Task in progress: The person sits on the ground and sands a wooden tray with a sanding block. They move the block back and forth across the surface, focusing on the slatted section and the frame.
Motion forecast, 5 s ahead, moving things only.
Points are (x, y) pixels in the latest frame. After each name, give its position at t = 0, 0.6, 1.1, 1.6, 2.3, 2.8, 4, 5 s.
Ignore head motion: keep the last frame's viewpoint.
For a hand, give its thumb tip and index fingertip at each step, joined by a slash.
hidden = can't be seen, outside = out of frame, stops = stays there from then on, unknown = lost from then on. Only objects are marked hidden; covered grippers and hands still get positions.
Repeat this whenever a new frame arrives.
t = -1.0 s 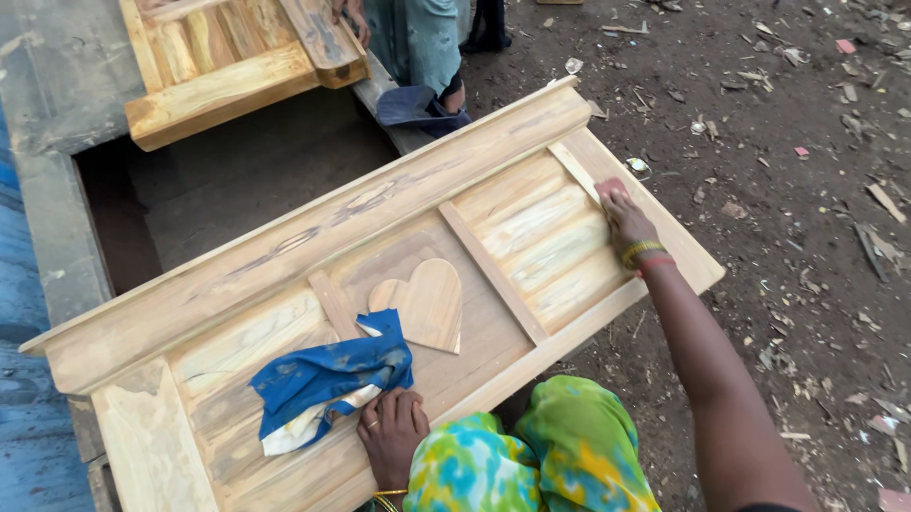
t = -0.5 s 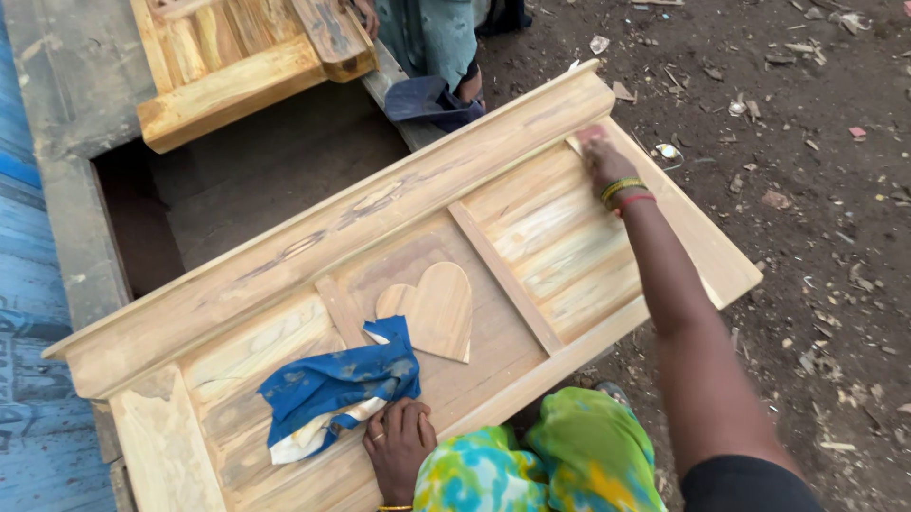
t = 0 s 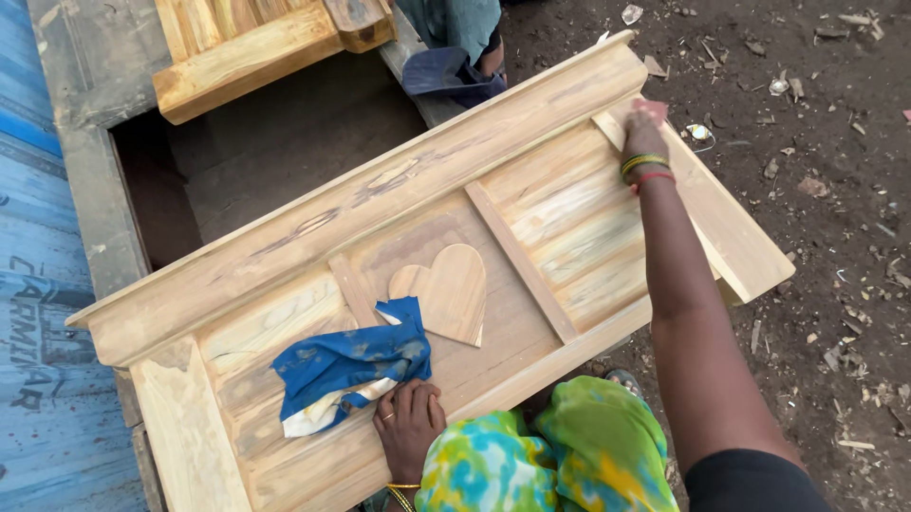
reddish sandpaper block: (649, 111) (767, 249) (678, 271) (671, 285) (579, 324) (588, 323) (726, 254) (731, 262)
right hand: (630, 136)/(630, 110) (713, 273)/(741, 233) (666, 292)/(658, 276) (654, 287)/(645, 285) (608, 333)/(600, 303) (612, 336)/(610, 302) (659, 275)/(700, 250) (650, 267)/(711, 254)

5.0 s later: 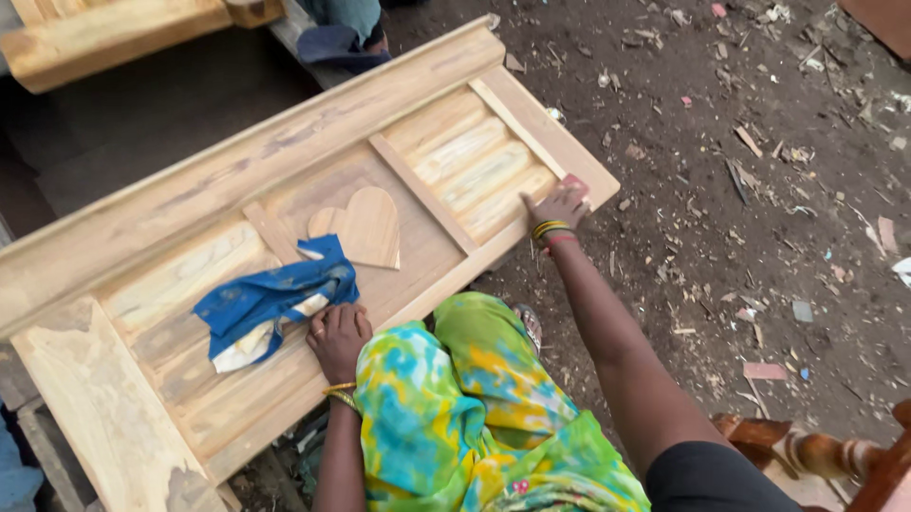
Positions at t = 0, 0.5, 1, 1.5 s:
reddish sandpaper block: (574, 186) (539, 206) (523, 212) (537, 201)
right hand: (520, 198)/(561, 185) (502, 230)/(536, 212) (493, 240)/(514, 213) (525, 218)/(527, 208)

